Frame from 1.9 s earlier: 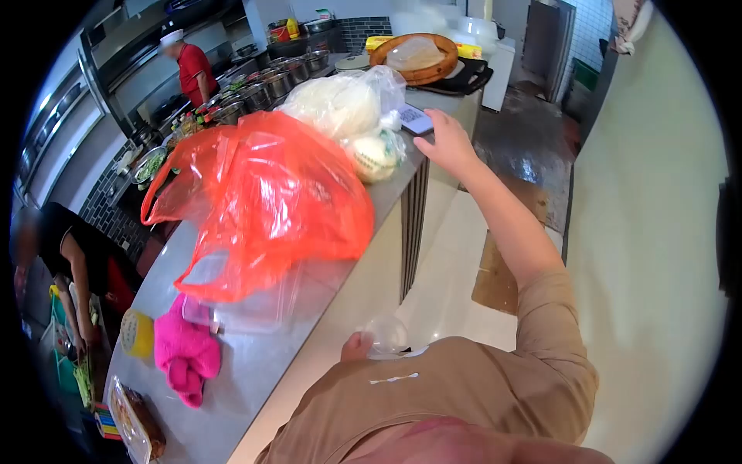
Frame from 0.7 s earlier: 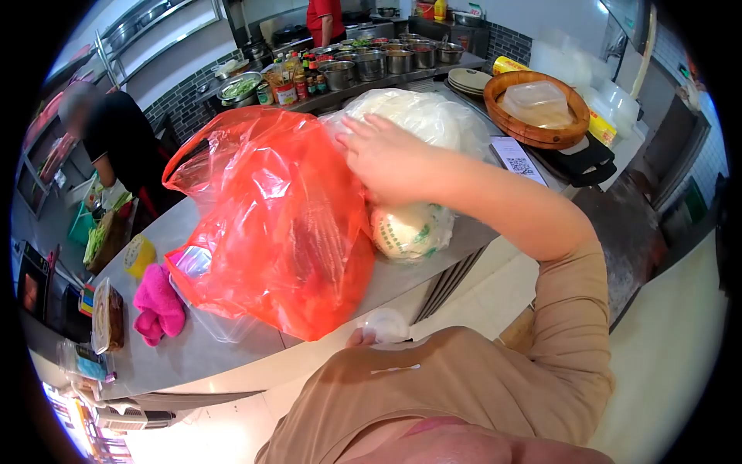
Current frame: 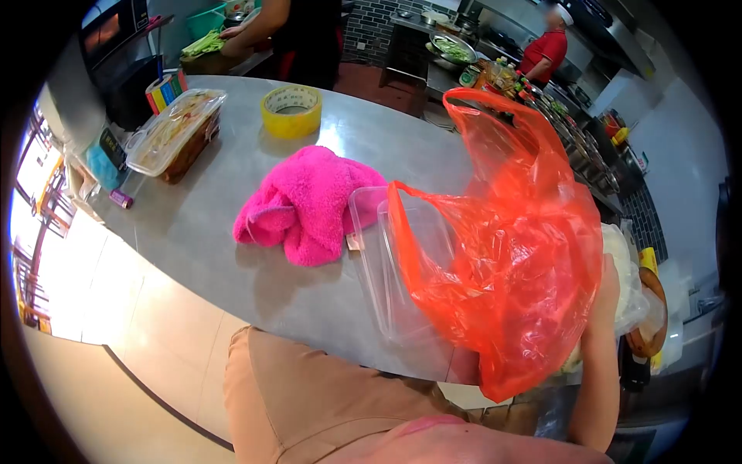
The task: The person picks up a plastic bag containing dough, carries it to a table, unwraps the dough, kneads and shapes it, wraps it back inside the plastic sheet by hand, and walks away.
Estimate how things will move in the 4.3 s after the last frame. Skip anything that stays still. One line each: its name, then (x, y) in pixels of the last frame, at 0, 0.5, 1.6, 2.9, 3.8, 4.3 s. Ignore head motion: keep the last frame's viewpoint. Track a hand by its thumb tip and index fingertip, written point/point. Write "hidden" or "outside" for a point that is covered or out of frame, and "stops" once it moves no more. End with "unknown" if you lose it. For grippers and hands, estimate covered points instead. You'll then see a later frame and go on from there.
clear plastic bag of white dough: (617, 278) (621, 275) outside outside (625, 439) (638, 423)
clear round plastic bowl: hidden hidden (450, 389) (581, 419) (630, 412) (644, 397)
clear round plastic lid: hidden hidden (459, 394) (588, 420) (634, 411) (650, 397)
left hand: (343, 241)/(341, 240) (338, 182)/(333, 182) (462, 387)/(460, 386) (595, 416)/(592, 415) (640, 407)/(638, 408) (654, 394)/(652, 394)
right hand: (579, 269)/(585, 258) (681, 244)/(685, 241) unknown

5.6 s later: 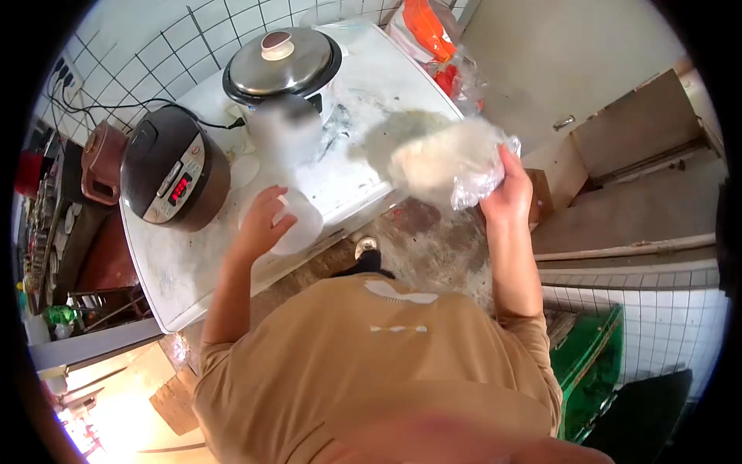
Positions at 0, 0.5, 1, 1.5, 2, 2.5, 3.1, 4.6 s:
clear plastic bag of white dough: (450, 162) (410, 106) (408, 124) (411, 116) (410, 104) (402, 109) (413, 100) (402, 94)
clear round plastic bowl: (286, 223) (260, 190) stops
clear round plastic lid: (288, 220) (267, 186) (331, 165) (338, 166) stops
white rice cooker with steel lid: (284, 87) (284, 87) (284, 87) (287, 74) (276, 54) (274, 48) stops
left hand: (289, 224)/(280, 217) (305, 158)/(296, 154) (328, 153)/(306, 144) (329, 101)/(287, 108) (309, 81)/(264, 92) (289, 93)/(254, 105) (374, 91)/(372, 90) (390, 50)/(387, 52)
right hand: (506, 148)/(495, 137) (432, 120)/(425, 116) (449, 145)/(439, 143) (451, 120)/(438, 95) (444, 109)/(426, 85) (431, 106)/(420, 85) (454, 75)/(447, 80) (440, 87)/(437, 81)

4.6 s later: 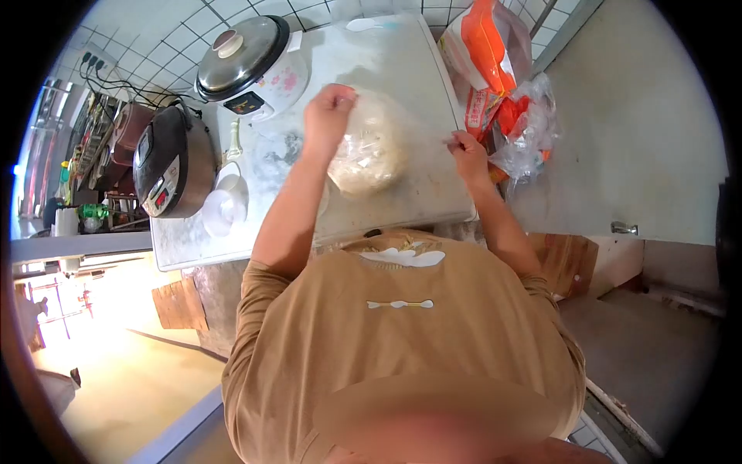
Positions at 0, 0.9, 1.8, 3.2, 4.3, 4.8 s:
clear plastic bag of white dough: (371, 151) (339, 139) (333, 136) (345, 124) (350, 116) (360, 123)
left hand: (354, 95)/(354, 95) (242, 173)/(246, 162) (198, 134)/(215, 125) (290, 150)/(274, 91) (285, 156)/(296, 147) (334, 120)/(343, 106)
right hand: (448, 142)/(447, 133) (392, 98)/(384, 93) (378, 160)/(366, 138) (420, 162)/(425, 153) (423, 112)/(419, 115) (388, 86)/(377, 94)

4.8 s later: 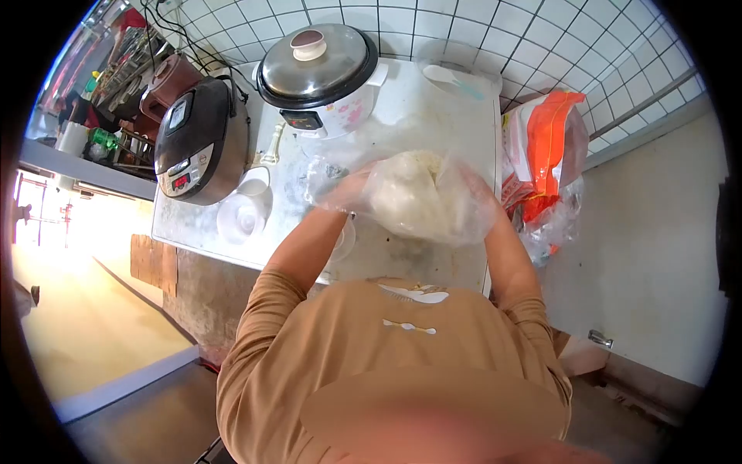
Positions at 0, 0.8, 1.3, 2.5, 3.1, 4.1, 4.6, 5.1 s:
clear plastic bag of white dough: (415, 195) (397, 250) (396, 262) (393, 271) (387, 271) (407, 264) (403, 264) (401, 258)
left hand: (392, 183)/(403, 168) (396, 272)/(397, 220) (387, 288)/(396, 244) (385, 294)/(384, 262) (402, 274)/(393, 253) (374, 242)/(375, 252) (367, 277)/(386, 235) (375, 270)/(380, 248)
right hand: (455, 169)/(441, 173) (419, 266)/(419, 226) (425, 270)/(422, 239) (419, 279)/(410, 251) (410, 265)/(405, 243) (429, 276)/(438, 252) (460, 285)/(441, 245) (430, 272)/(427, 249)

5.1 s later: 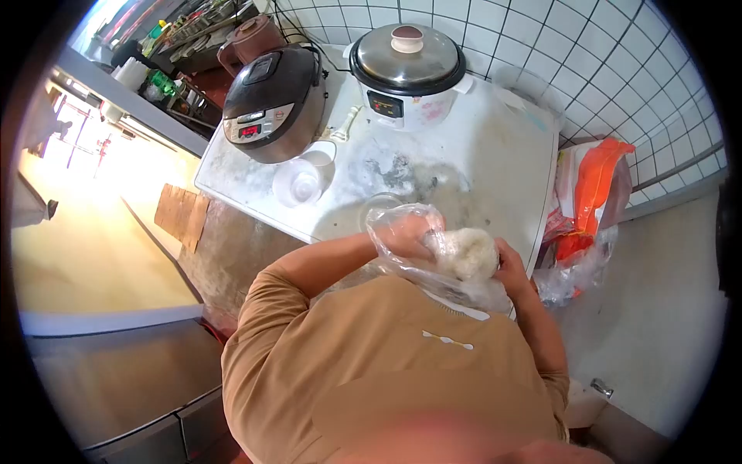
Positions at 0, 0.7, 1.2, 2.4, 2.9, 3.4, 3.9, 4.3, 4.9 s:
clear plastic bag of white dough: (456, 253) (460, 249) (456, 255) (457, 260) (468, 255) (467, 256) (459, 260) (455, 272) (452, 263)
left hand: (430, 258)/(440, 238) (409, 270)/(428, 230) (422, 260)/(434, 237) (430, 273)/(442, 260) (438, 271)/(464, 242) (427, 282)/(458, 243) (395, 255)/(400, 264) (316, 265)/(326, 280) (301, 258)/(308, 254)
right hand: (478, 272)/(480, 251) (494, 291)/(490, 277) (476, 274)/(469, 259) (470, 272)/(461, 262) (482, 279)/(477, 261) (483, 278)/(477, 260) (460, 274)/(456, 255) (472, 271)/(468, 261) (458, 274)/(463, 253)

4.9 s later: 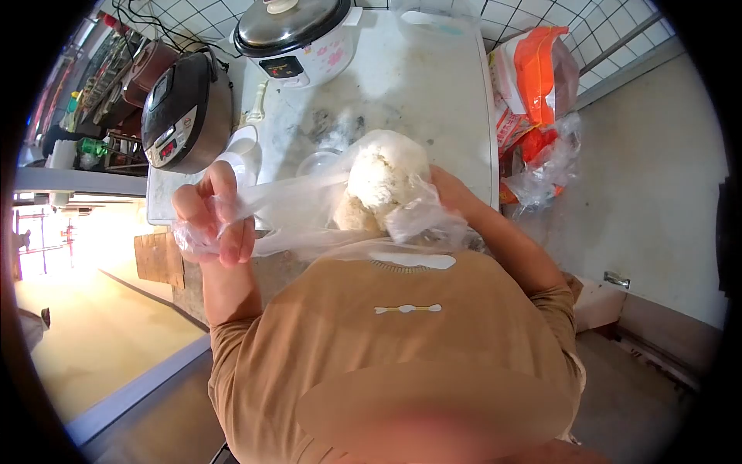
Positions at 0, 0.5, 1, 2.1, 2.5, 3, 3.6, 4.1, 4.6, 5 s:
clear plastic bag of white dough: (383, 189) (385, 190) (379, 204) (374, 197) (390, 202) (389, 239) (458, 217) (406, 141) (399, 133) (393, 126)
left hand: (191, 240)/(202, 234) (189, 255)/(200, 257) (197, 260)/(202, 255) (183, 194)/(195, 188) (196, 197)/(205, 177) (317, 186)/(248, 177) (576, 43)/outside (295, 73)/(306, 52) (413, 164)/(421, 128) (439, 169)/(442, 161)
right hand: (408, 203)/(409, 180) (426, 195)/(424, 171) (386, 178)/(377, 145) (456, 209)/(449, 184) (521, 124)/(503, 102) (484, 160)/(427, 87) (517, 150)/(504, 142) (470, 153)/(464, 147) (436, 99)/(426, 114) (410, 101)/(414, 106)

